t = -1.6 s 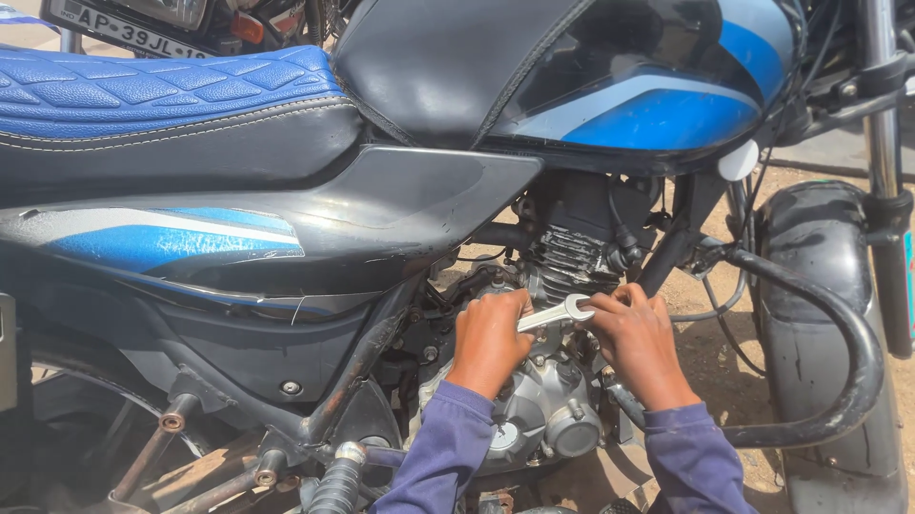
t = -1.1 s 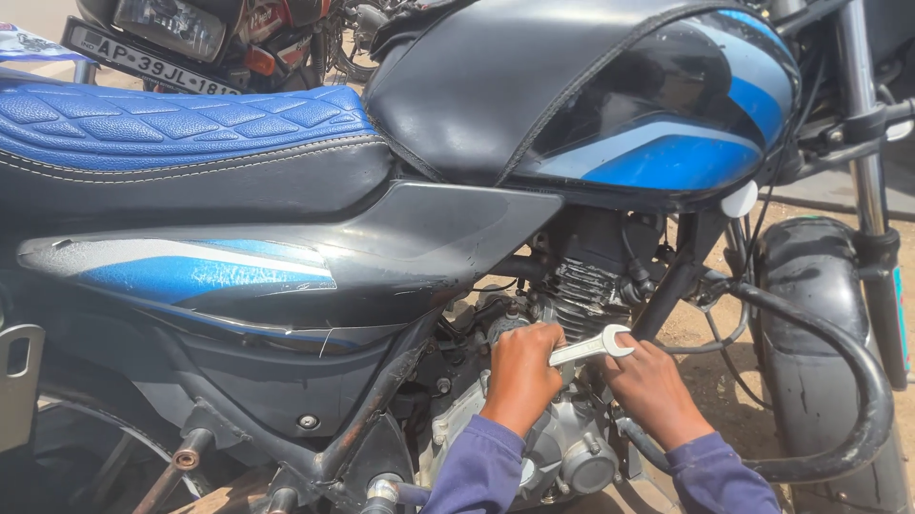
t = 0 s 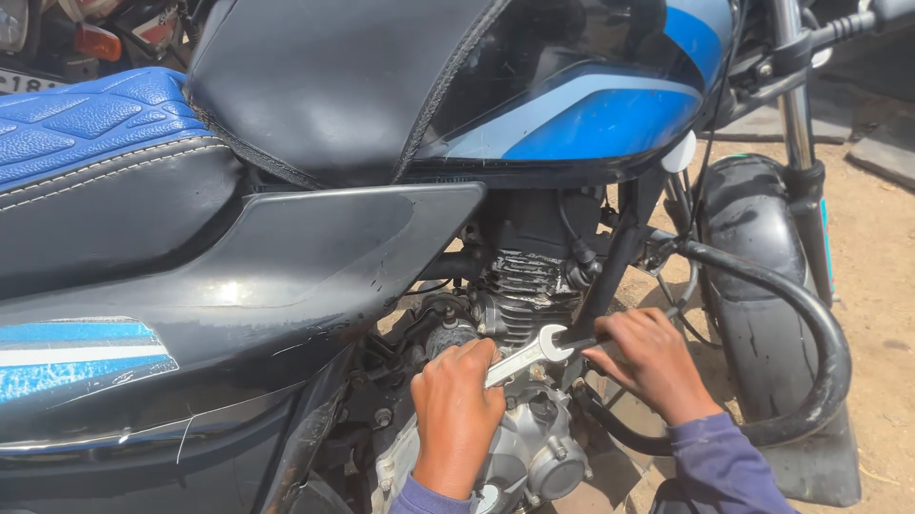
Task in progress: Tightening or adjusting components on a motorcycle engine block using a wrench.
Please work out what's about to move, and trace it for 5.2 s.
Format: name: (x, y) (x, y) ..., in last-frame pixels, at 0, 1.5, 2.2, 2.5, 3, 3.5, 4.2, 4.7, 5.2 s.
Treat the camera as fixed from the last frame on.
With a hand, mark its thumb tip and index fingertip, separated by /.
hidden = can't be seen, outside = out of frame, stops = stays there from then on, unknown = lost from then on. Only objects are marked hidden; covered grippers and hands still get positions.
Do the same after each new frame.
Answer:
silver open-end wrench: (505, 370) (481, 372) (461, 366) (461, 369) (409, 373) (420, 378) (434, 392) (437, 392) (438, 398)
black clutch cable with metal adjuster: (636, 328) (633, 319) (600, 342) (612, 336) (627, 337) (605, 348) (597, 346) (588, 354) (628, 352)
left hand: (490, 376)/(489, 365) (479, 379)/(471, 371) (476, 367)/(458, 377) (480, 366)/(458, 388) (442, 352)/(449, 387) (434, 369)/(438, 383) (453, 384)/(437, 381) (460, 383)/(462, 383) (460, 389)/(454, 385)
right hand: (581, 371)/(583, 354) (661, 290)/(652, 301) (521, 373)/(525, 346) (529, 368)/(541, 353) (547, 374)/(542, 351) (487, 380)/(477, 357) (485, 390)/(476, 374) (486, 394)/(476, 377) (528, 380)/(508, 353)

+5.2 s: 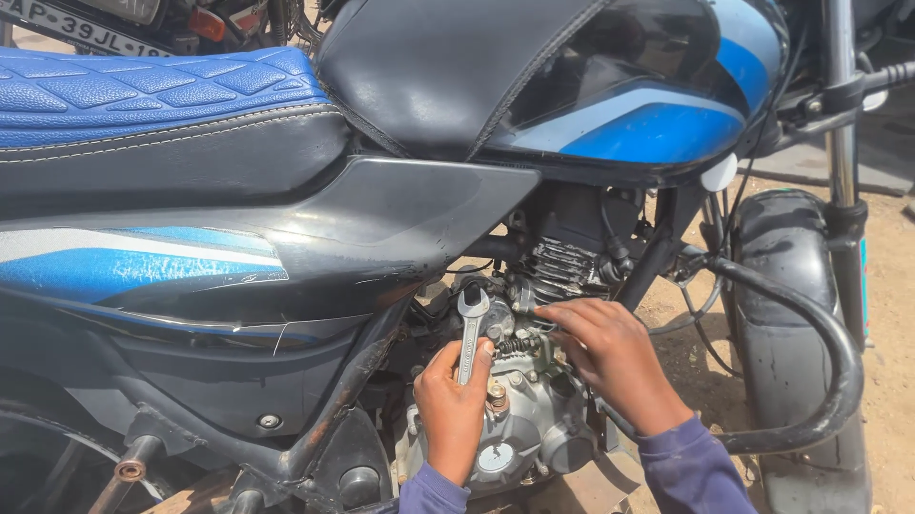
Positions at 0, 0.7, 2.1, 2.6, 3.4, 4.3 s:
silver open-end wrench: (467, 354) (517, 337) (519, 333) stops
left hand: (489, 348)/(483, 346) (518, 346)/(496, 343) (531, 343)/(513, 337) stops
right hand: (552, 349)/(537, 321) (555, 350)/(550, 331) (544, 387)/(554, 338) (544, 370)/(567, 347) (547, 372)/(571, 360) (557, 366)/(577, 351)

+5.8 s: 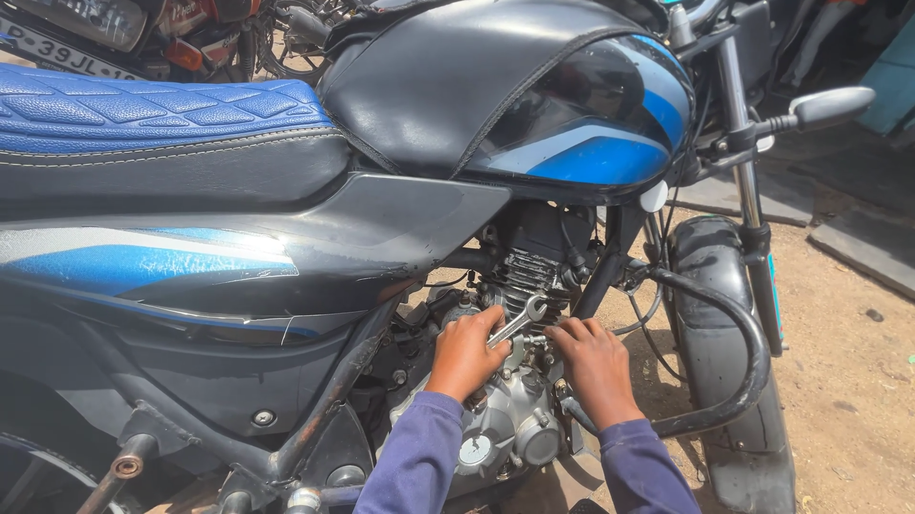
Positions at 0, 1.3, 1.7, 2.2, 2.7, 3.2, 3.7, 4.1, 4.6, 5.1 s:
right hand: (560, 349)/(547, 331) (533, 359)/(533, 332) (533, 366)/(529, 330) (537, 348)/(530, 331) (536, 351)/(528, 332) (533, 351)/(527, 330) (534, 352)/(530, 332) (534, 354)/(535, 327) (541, 362)/(537, 333) (535, 351)/(535, 330)

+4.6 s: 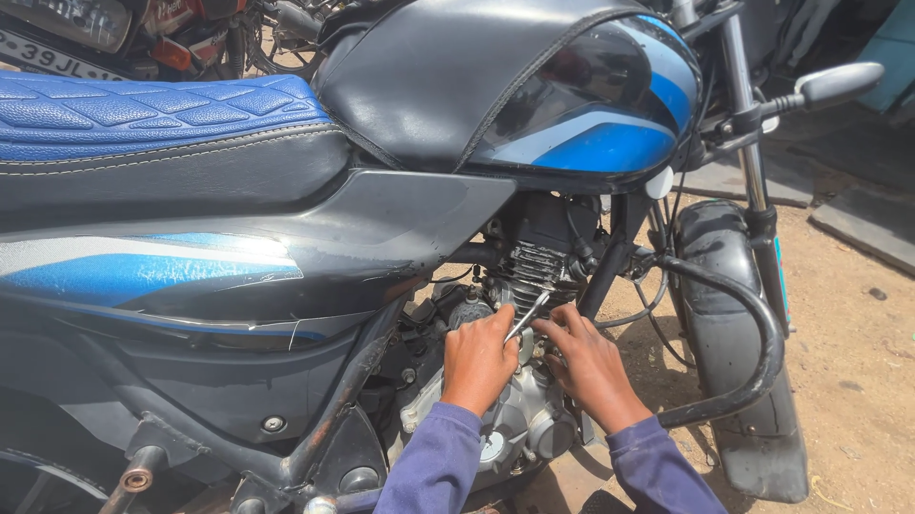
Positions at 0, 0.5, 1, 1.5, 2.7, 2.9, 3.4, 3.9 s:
silver open-end wrench: (515, 331) (514, 332) (514, 333) (514, 331) (517, 331) (516, 330) (517, 331) (484, 307)
left hand: (512, 338)/(504, 326) (511, 338)/(503, 328) (512, 338)/(504, 326) (513, 338)/(505, 327) (515, 338)/(507, 328) (516, 337)/(507, 327) (514, 338)/(506, 327) (497, 311)/(487, 317)
right hand: (549, 357)/(544, 328) (542, 346)/(542, 325) (543, 349)/(541, 326) (541, 348)/(543, 321) (553, 344)/(541, 327) (548, 346)/(546, 323) (549, 341)/(544, 322) (538, 341)/(547, 328)

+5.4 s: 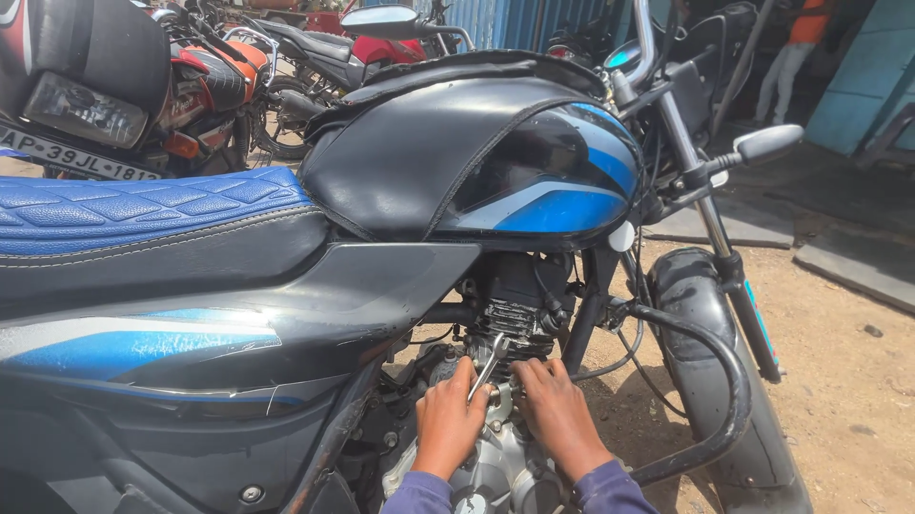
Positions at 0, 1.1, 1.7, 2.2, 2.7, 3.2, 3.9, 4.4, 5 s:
silver open-end wrench: (479, 383) (477, 383) (401, 398) (421, 430) (416, 433) (421, 440) (427, 445) stops
black clutch cable with metal adjuster: (590, 374) (588, 377) (575, 381) (577, 380) (572, 378) (587, 376) (583, 370) (560, 386) (569, 382)
left hand: (488, 386)/(472, 383) (488, 387)/(471, 385) (414, 391)/(420, 382) (447, 413)/(437, 409) (446, 418)/(434, 416) (443, 420)/(434, 438) stops
right hand: (521, 401)/(520, 374) (526, 396)/(521, 385) (504, 411)/(480, 377) (471, 413)/(468, 392) (470, 420)/(460, 398) (546, 399)/(534, 379) (552, 403)/(519, 375) (467, 421)/(457, 402) (463, 415)/(465, 405)

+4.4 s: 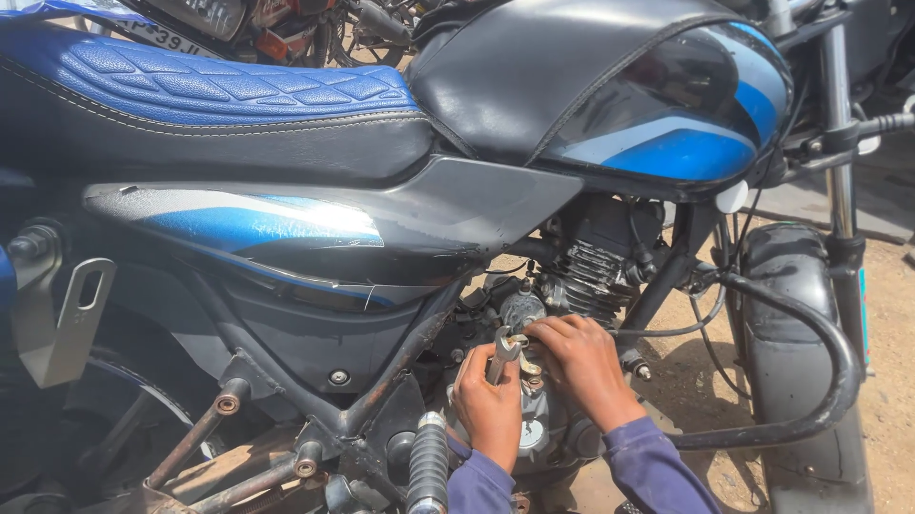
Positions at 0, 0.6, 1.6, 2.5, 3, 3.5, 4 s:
silver open-end wrench: (496, 368) (497, 368) (506, 368) (527, 347) (528, 342) (541, 340) (516, 335)
black clutch cable with metal adjuster: (643, 333) (653, 331) (654, 332) (676, 339) (677, 331) (668, 338) (673, 340)
left hand: (516, 354)/(504, 353) (518, 349)/(504, 353) (526, 355)/(512, 349) (534, 355)/(528, 334) (536, 347)/(528, 338) (528, 347)/(534, 333) (527, 341)/(512, 331)
right hand: (537, 349)/(530, 330) (534, 343)/(537, 335) (544, 342)/(544, 332) (619, 351)/(611, 333) (623, 354)/(597, 324) (607, 353)/(589, 327) (592, 347)/(582, 315)

